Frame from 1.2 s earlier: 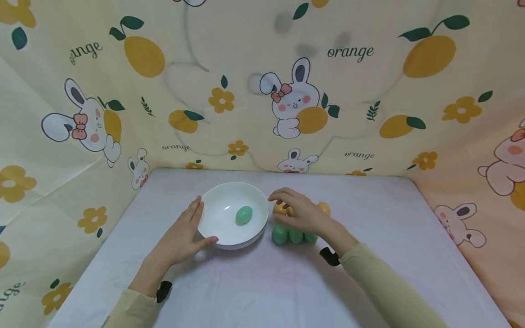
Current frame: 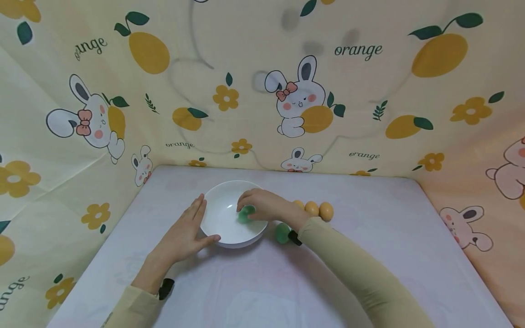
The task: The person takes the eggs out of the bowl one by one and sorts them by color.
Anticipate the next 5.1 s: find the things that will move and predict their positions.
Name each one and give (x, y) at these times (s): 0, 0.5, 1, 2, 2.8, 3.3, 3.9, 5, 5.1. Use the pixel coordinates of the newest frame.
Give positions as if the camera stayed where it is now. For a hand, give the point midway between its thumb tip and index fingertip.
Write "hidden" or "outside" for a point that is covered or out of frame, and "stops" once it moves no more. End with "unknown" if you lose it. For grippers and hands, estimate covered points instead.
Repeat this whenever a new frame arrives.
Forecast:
green egg: (246, 214) (246, 215) (245, 217) (244, 214) (259, 202) (278, 201) (309, 207) (334, 232) (333, 232)
right hand: (249, 215) (249, 217) (250, 218) (244, 217) (259, 205) (277, 201) (307, 207) (333, 228) (332, 229)

